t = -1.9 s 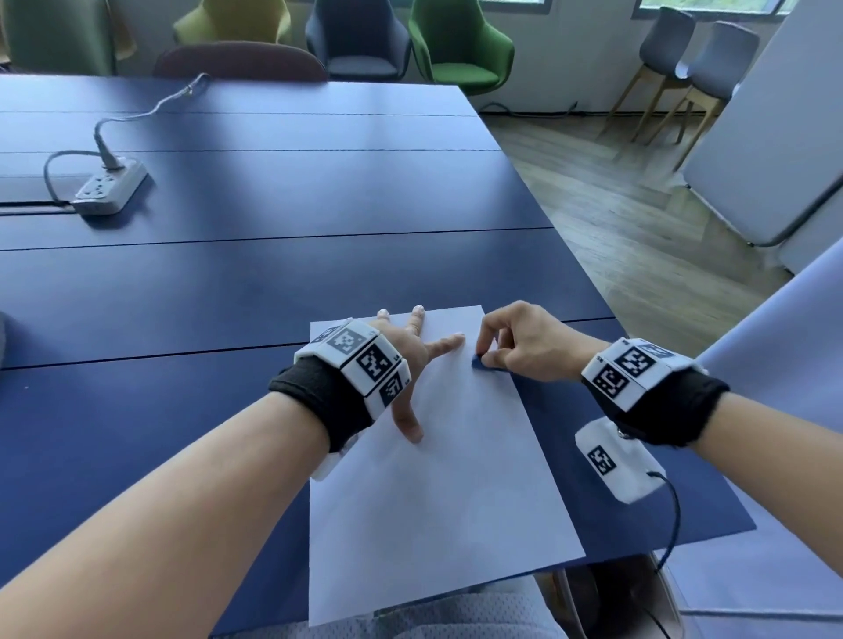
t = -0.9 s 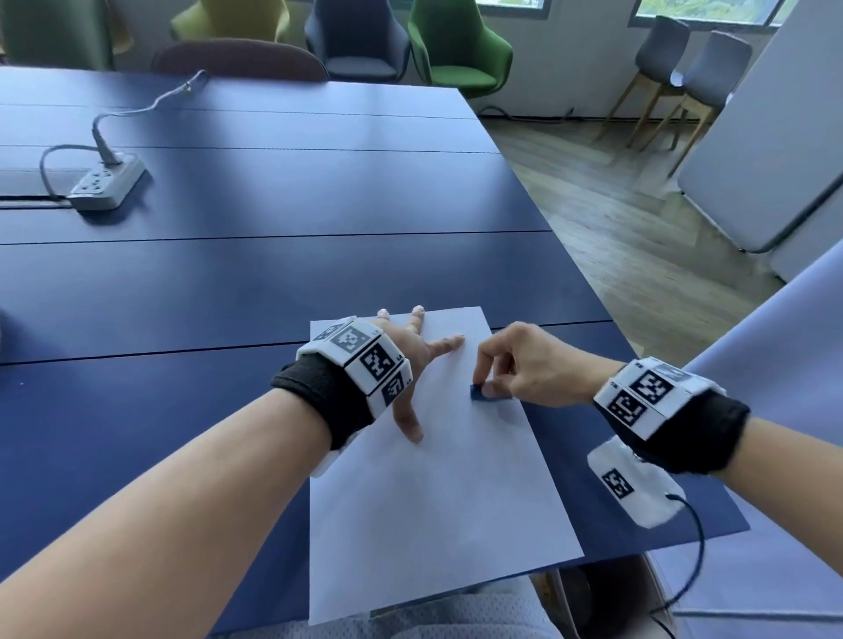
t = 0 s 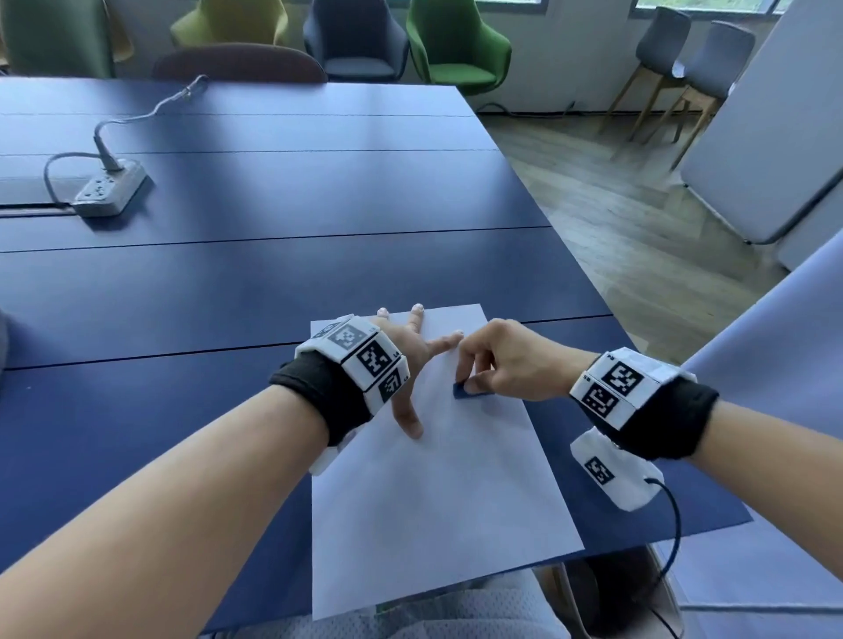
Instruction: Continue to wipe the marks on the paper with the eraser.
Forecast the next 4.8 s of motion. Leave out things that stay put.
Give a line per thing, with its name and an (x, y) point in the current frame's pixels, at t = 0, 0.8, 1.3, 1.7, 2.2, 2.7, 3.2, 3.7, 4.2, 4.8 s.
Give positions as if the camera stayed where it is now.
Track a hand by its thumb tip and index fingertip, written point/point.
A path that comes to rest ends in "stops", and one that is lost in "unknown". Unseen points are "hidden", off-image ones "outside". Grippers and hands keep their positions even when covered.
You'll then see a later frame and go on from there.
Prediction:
small blue eraser: (464, 390) (486, 482) (490, 434) (494, 426) (512, 432) (511, 475) (493, 443) (478, 405) (485, 444) (479, 383)
left hand: (417, 442)/(459, 329) (416, 442)/(460, 330) (412, 443)/(474, 354) (436, 491)/(484, 358) (452, 489)/(495, 355) (449, 485)/(493, 354) (450, 483)/(492, 354) (445, 485)/(452, 340) stops
right hand: (465, 391)/(461, 389) (488, 476)/(484, 475) (494, 431)/(490, 431) (495, 428)/(499, 428) (514, 432)/(515, 431) (510, 477)/(512, 473) (495, 444)/(491, 441) (481, 409)/(479, 406) (485, 443)/(480, 439) (480, 384)/(478, 384)

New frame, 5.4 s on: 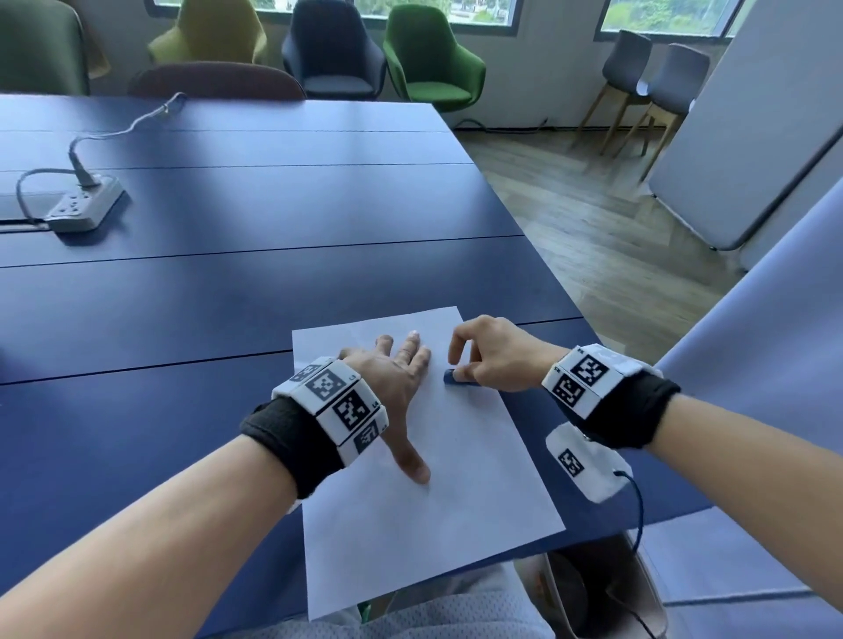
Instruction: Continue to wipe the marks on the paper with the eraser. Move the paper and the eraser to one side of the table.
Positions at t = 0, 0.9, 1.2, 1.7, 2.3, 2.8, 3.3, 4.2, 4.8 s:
white sheet of paper: (400, 440) (400, 440) (400, 440) (400, 440) (403, 433) (398, 382) (362, 288) (359, 253) (424, 199)
small blue eraser: (456, 377) (467, 388) (522, 367) (521, 366) (521, 366) (521, 366) (521, 366) (521, 366) (523, 348)
left hand: (422, 483)/(426, 346) (423, 484)/(423, 345) (422, 482)/(424, 344) (420, 479)/(423, 344) (418, 479)/(423, 341) (289, 310)/(256, 300) (223, 231)/(223, 245) (209, 217)/(221, 238) (318, 165)/(312, 169)
right hand: (450, 375)/(454, 367) (462, 387)/(464, 386) (530, 362)/(524, 363) (454, 341)/(473, 338) (462, 346)/(472, 326) (481, 295)/(467, 289) (469, 200)/(489, 202) (475, 228)/(500, 230) (540, 351)/(546, 362)

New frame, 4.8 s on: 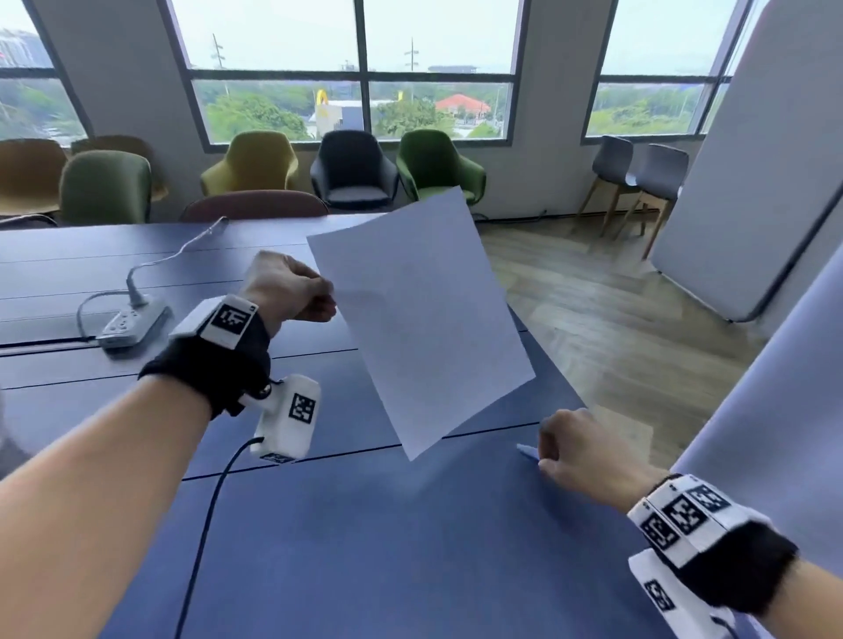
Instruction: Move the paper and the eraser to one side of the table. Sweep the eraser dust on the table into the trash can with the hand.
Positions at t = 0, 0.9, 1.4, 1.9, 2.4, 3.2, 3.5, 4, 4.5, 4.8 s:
white sheet of paper: (424, 316) (430, 365) stops
small blue eraser: (529, 452) (480, 373) stops
left hand: (330, 292)/(324, 297) (352, 386)/(334, 399) (150, 638)/(91, 594) (363, 593)/(332, 528) (285, 461)/(253, 415) (435, 509)/(403, 438) (471, 574)/(438, 487) (346, 600)/(282, 624) (307, 583)/(222, 550) (489, 585)/(417, 521)
right hand: (546, 457)/(553, 469) (490, 378)/(487, 379) (525, 591)/(505, 532) outside/(483, 611) outside/(479, 607) outside/(484, 611) outside/(487, 619) outside/(483, 629) outside/(517, 606) outside/(515, 604)

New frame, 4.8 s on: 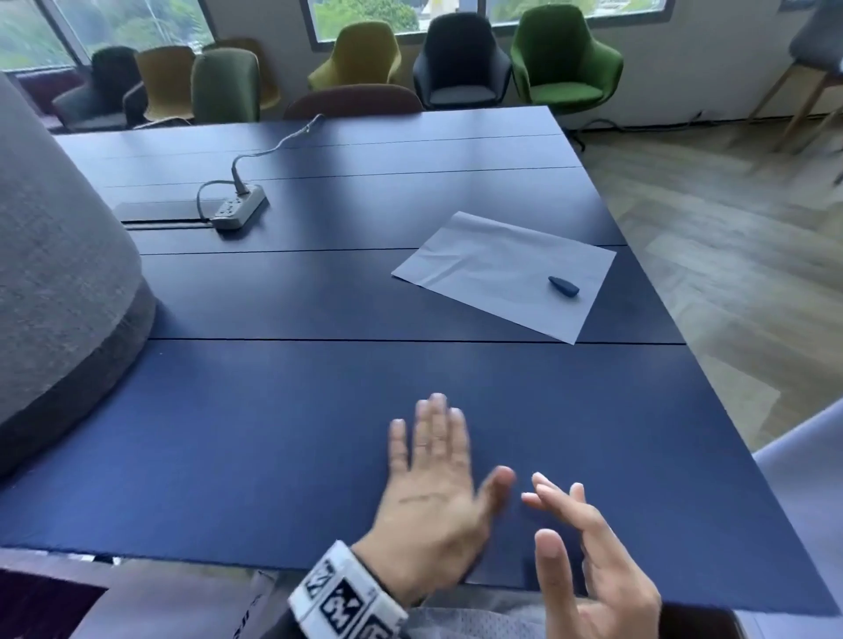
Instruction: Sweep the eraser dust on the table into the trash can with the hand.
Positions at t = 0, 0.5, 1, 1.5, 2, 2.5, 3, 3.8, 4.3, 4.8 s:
left hand: (507, 466)/(457, 407) (339, 376)/(301, 339) (590, 442)/(566, 391) (516, 444)/(465, 379) (377, 362)/(330, 329) (558, 399)/(532, 353) (591, 445)/(559, 407) (443, 314)/(464, 314) (420, 331)/(442, 328) (474, 374)/(454, 329)
right hand: (558, 537)/(533, 492) (553, 536)/(524, 495) (593, 535)/(543, 508) (572, 552)/(530, 519) (591, 570)/(541, 523) (597, 572)/(551, 525) (583, 556)/(541, 543) (483, 484)/(535, 447) (533, 462)/(589, 430) (604, 477)/(655, 422)

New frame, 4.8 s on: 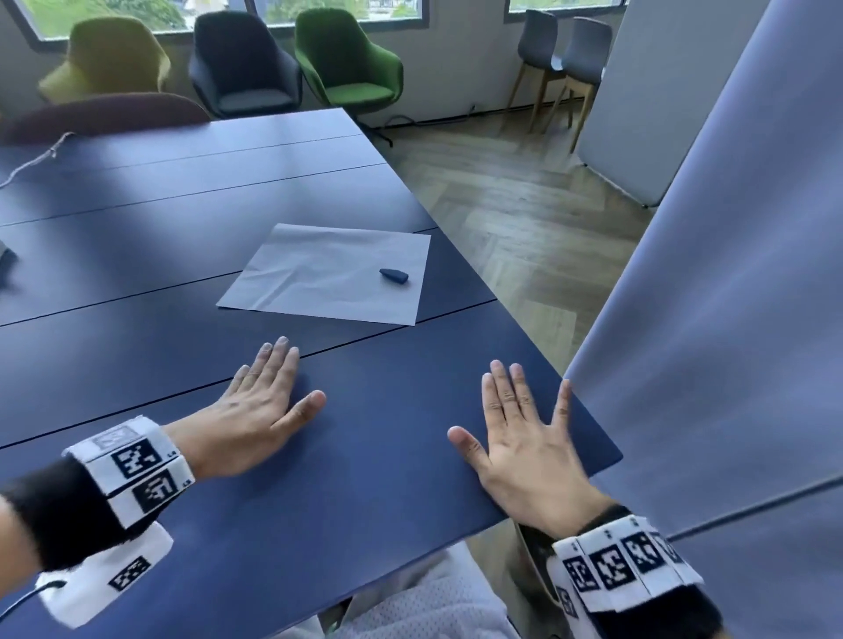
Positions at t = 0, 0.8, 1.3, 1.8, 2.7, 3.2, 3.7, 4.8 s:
beige plastic trash can: (533, 560) (533, 560) (533, 560) (533, 560) (533, 560) (533, 560) (533, 560) (658, 442)
left hand: (327, 383)/(300, 344) (497, 361)/(457, 333) (380, 318)/(402, 264) (388, 313)/(382, 312) (457, 304)/(443, 299) (511, 454)/(501, 342) (500, 477)/(510, 347) (517, 432)/(498, 342)
right hand: (460, 430)/(489, 369) (471, 478)/(496, 432) (437, 469)/(472, 424) (449, 448)/(484, 411) (437, 437)/(474, 389) (664, 436)/(645, 444) (581, 576)/(591, 594) (646, 518)/(668, 532)

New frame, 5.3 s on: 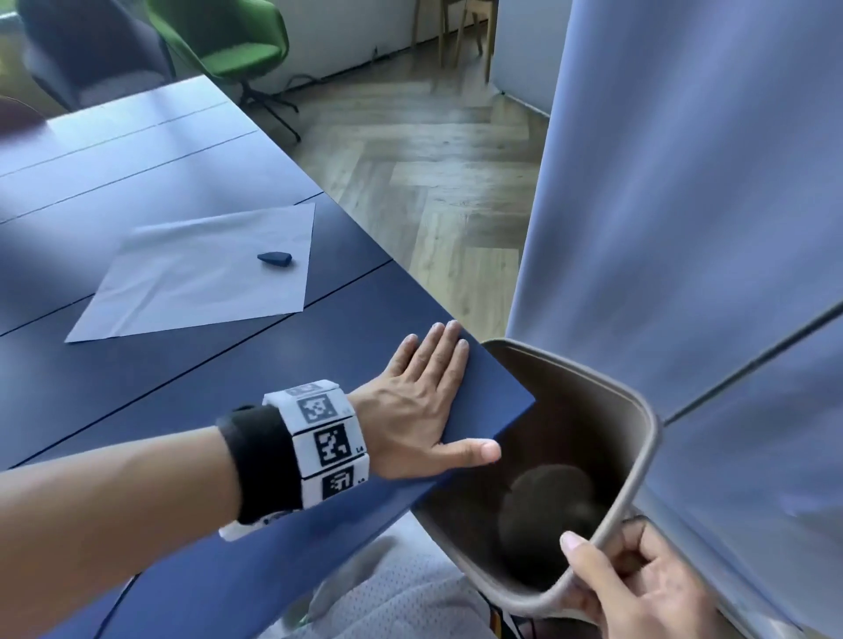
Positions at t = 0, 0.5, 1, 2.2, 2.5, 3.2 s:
beige plastic trash can: (537, 474) (540, 468) (541, 471) (532, 468) (536, 451) (548, 434)
left hand: (501, 455)/(467, 346) (428, 385)/(406, 302) (431, 350)/(407, 281) (483, 485)/(467, 381) (550, 481)/(516, 388) (395, 404)/(392, 306)
right hand: (563, 542)/(593, 577) (557, 532)/(591, 564) (557, 542)/(591, 574) (541, 531)/(575, 562) (540, 523)/(565, 548) (570, 463)/(570, 462)

